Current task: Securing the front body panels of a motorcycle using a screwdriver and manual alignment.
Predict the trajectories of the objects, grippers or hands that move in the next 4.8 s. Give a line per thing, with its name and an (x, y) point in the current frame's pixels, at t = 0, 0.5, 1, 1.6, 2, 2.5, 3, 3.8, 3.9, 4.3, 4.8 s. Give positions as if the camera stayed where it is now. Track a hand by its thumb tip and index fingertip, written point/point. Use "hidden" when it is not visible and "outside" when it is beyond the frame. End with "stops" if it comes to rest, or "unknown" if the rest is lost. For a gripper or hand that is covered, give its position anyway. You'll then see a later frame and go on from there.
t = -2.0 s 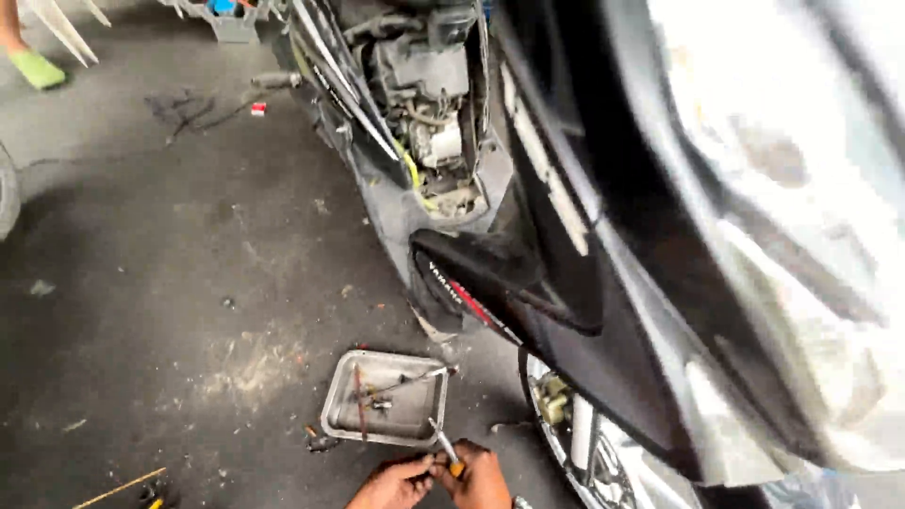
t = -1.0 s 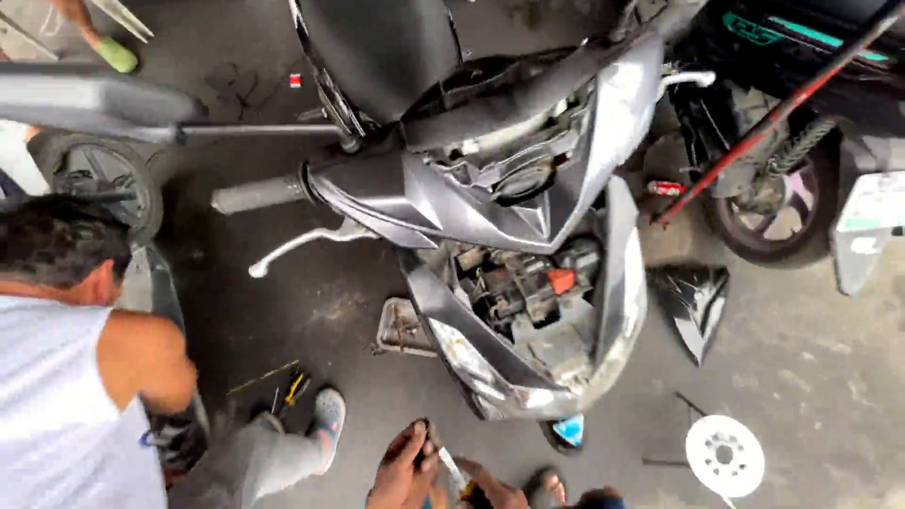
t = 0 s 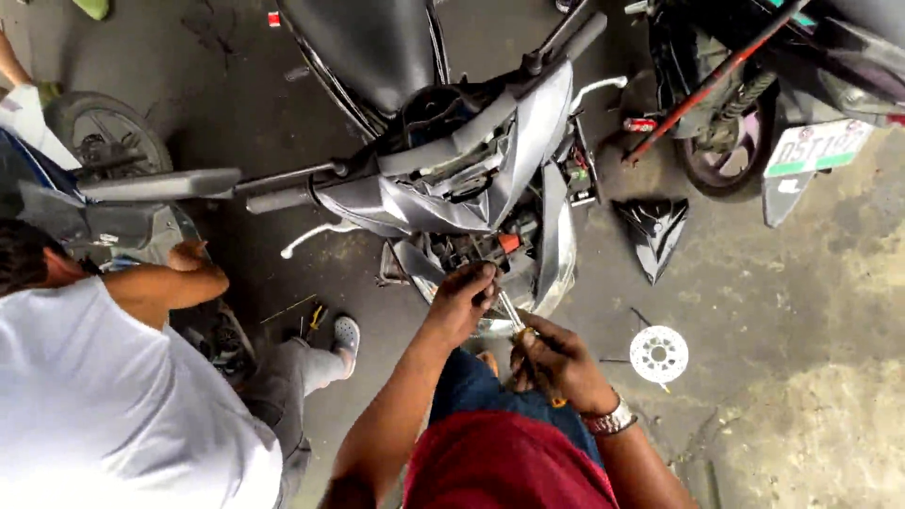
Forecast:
black and yellow screwdriver: (523, 335) (534, 237) (547, 207) (545, 205) (539, 205) stops
left hand: (491, 267)/(498, 273) (511, 174)/(515, 174) (517, 159)/(509, 147) (531, 160)/(511, 145) (515, 164)/(509, 147) (518, 164)/(515, 150) (512, 188)/(520, 203) (552, 189)/(539, 214) (555, 190)/(538, 218) (552, 188)/(529, 216) (553, 193)/(539, 205)
right hand: (522, 337)/(509, 310) (527, 253)/(529, 234) (546, 215)/(533, 207) (545, 208)/(524, 205) (541, 211)/(520, 208) (538, 208)/(525, 209) (538, 210)/(534, 217) (562, 227)/(534, 231) (569, 221)/(536, 225) (568, 222)/(538, 228) (554, 224)/(537, 225)

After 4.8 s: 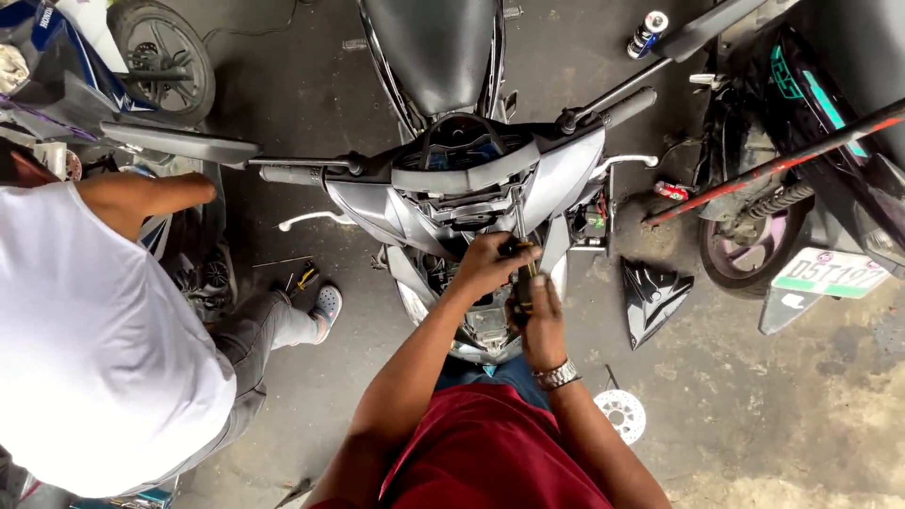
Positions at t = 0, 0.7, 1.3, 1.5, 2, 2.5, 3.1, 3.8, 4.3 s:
black and yellow screwdriver: (525, 256) (524, 250) (498, 302) (482, 312) (469, 315) (490, 341) (451, 335) (422, 272) (428, 264)
left hand: (541, 250)/(527, 255) (478, 287)/(493, 284) (459, 294)/(480, 288) (456, 300)/(471, 297) (456, 316)/(464, 322) (453, 328)/(464, 325) (422, 273)/(434, 268) (416, 223)/(415, 213) (414, 218)/(413, 213)
right hand: (536, 277)/(521, 272) (539, 262)/(508, 261) (478, 313)/(489, 315) (474, 319)/(485, 322) (464, 331)/(473, 333) (484, 355)/(485, 352) (453, 348)/(446, 358) (421, 283)/(407, 303) (426, 270)/(420, 292)

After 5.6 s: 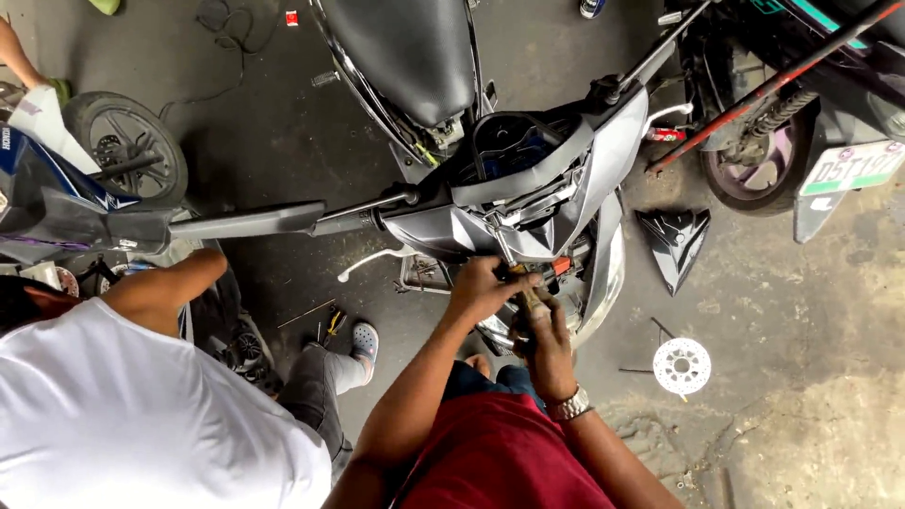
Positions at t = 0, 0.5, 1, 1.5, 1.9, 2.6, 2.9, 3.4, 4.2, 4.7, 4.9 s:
black and yellow screwdriver: (519, 273) (518, 272) (520, 269) (519, 306) (543, 327) (702, 279) (746, 196) (689, 68) (666, 68) (664, 65) (703, 65)
left hand: (539, 280)/(509, 289) (519, 281)/(502, 295) (452, 337)/(472, 339) (447, 299)/(463, 298) (480, 304)/(490, 294) (642, 278)/(652, 283) (670, 251)/(673, 263) (677, 97)/(658, 101) (656, 77)/(658, 68) stops
right hand: (538, 305)/(524, 303) (539, 298)/(525, 308) (540, 287)/(515, 294) (520, 336)/(511, 325) (518, 334)/(523, 339) (673, 284)/(679, 283) (709, 209)/(716, 222) (662, 85)/(672, 98) (645, 90)/(658, 99) (655, 91)/(663, 94) (714, 85)/(703, 60)

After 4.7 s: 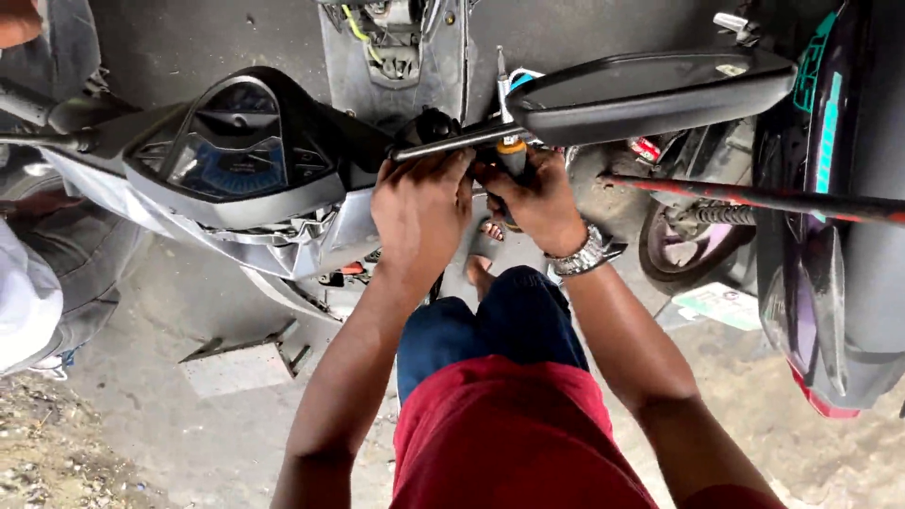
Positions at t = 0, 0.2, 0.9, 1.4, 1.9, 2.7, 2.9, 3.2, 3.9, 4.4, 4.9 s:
black and yellow screwdriver: (511, 147) (554, 177) (558, 188) (564, 167) (561, 164) (564, 178) (564, 176) (564, 176) (565, 178) (563, 171) (561, 166)
left hand: (463, 164)/(474, 155) (466, 161)/(473, 156) (467, 163)/(476, 157) (469, 166)/(474, 153) (480, 165)/(475, 151) (581, 189)/(547, 221) (580, 177)/(530, 214) (582, 182)/(555, 218) (578, 186)/(573, 196) (589, 176)/(573, 189) (582, 178)/(540, 215)
right hand: (481, 172)/(485, 184) (551, 207)/(554, 171) (562, 205)/(560, 170) (580, 186)/(581, 152) (584, 180)/(586, 153) (621, 193)/(615, 171) (616, 210)/(623, 165) (621, 212)/(625, 168) (634, 167)/(636, 209) (634, 173)/(642, 186) (621, 193)/(626, 188)

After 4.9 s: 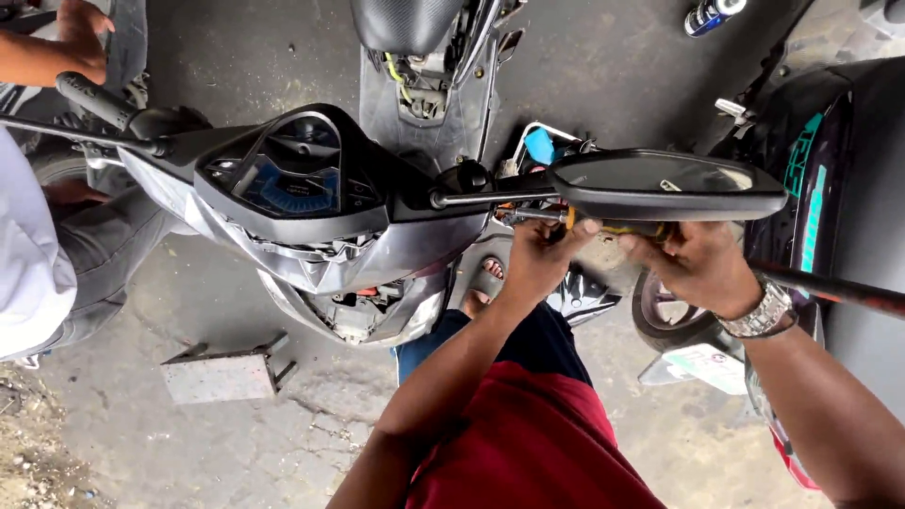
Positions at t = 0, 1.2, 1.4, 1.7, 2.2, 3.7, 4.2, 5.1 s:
black and yellow screwdriver: (575, 219) (578, 220) (569, 217) (570, 216) (584, 212) (378, 442) (267, 458) (78, 296)
left hand: (595, 232)/(554, 260) (584, 237)/(540, 268) (569, 245)/(531, 269) (567, 250)/(534, 269) (579, 239)/(572, 245) (267, 423)/(279, 413) (252, 397)/(272, 387) (87, 222)/(120, 227)
right hand: (626, 249)/(631, 245) (650, 198)/(639, 221) (648, 214)/(641, 206) (645, 204)/(659, 215) (639, 204)/(636, 195) (374, 452)/(369, 449) (266, 469)/(275, 476) (65, 297)/(75, 312)

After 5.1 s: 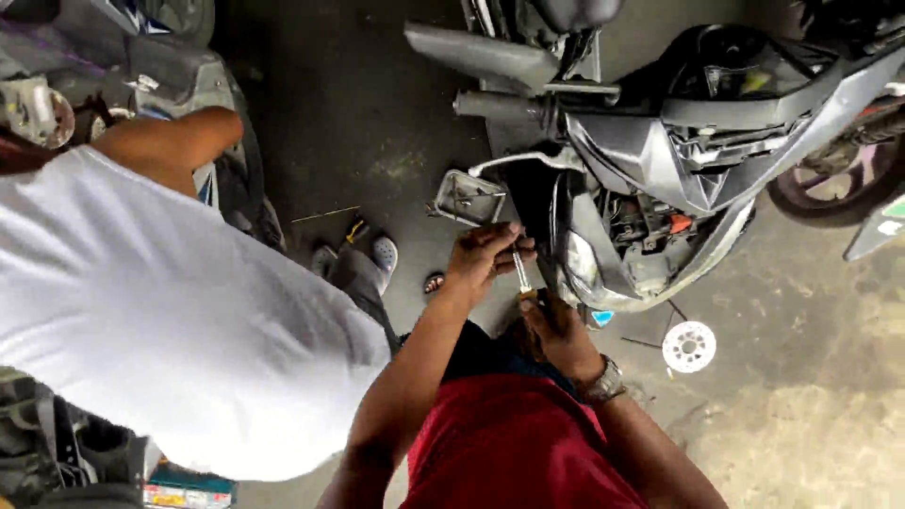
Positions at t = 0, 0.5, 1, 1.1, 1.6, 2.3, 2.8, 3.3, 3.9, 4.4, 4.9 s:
black and yellow screwdriver: (527, 297) hidden hidden hidden (490, 134) (496, 132) (499, 132) (500, 133) (503, 126) (504, 127) (497, 134)
left hand: (521, 221)/(523, 226) (543, 133)/(546, 120) (549, 129)/(552, 124) (550, 128)/(551, 124) (504, 130)/(466, 132) (464, 133)/(457, 120) (456, 133)/(463, 130) (466, 145)/(455, 132) (457, 138)/(453, 125) (471, 140)/(461, 130) (484, 154)/(478, 144)
right hand: (524, 300)/(522, 317) (471, 188)/(461, 179) (463, 149)/(456, 143) (464, 148)/(458, 141) (482, 138)/(476, 137) (526, 117)/(524, 147) (525, 122)/(523, 144) (525, 123)/(523, 147) (530, 116)/(529, 142) (538, 114)/(531, 137) (530, 125)/(509, 131)

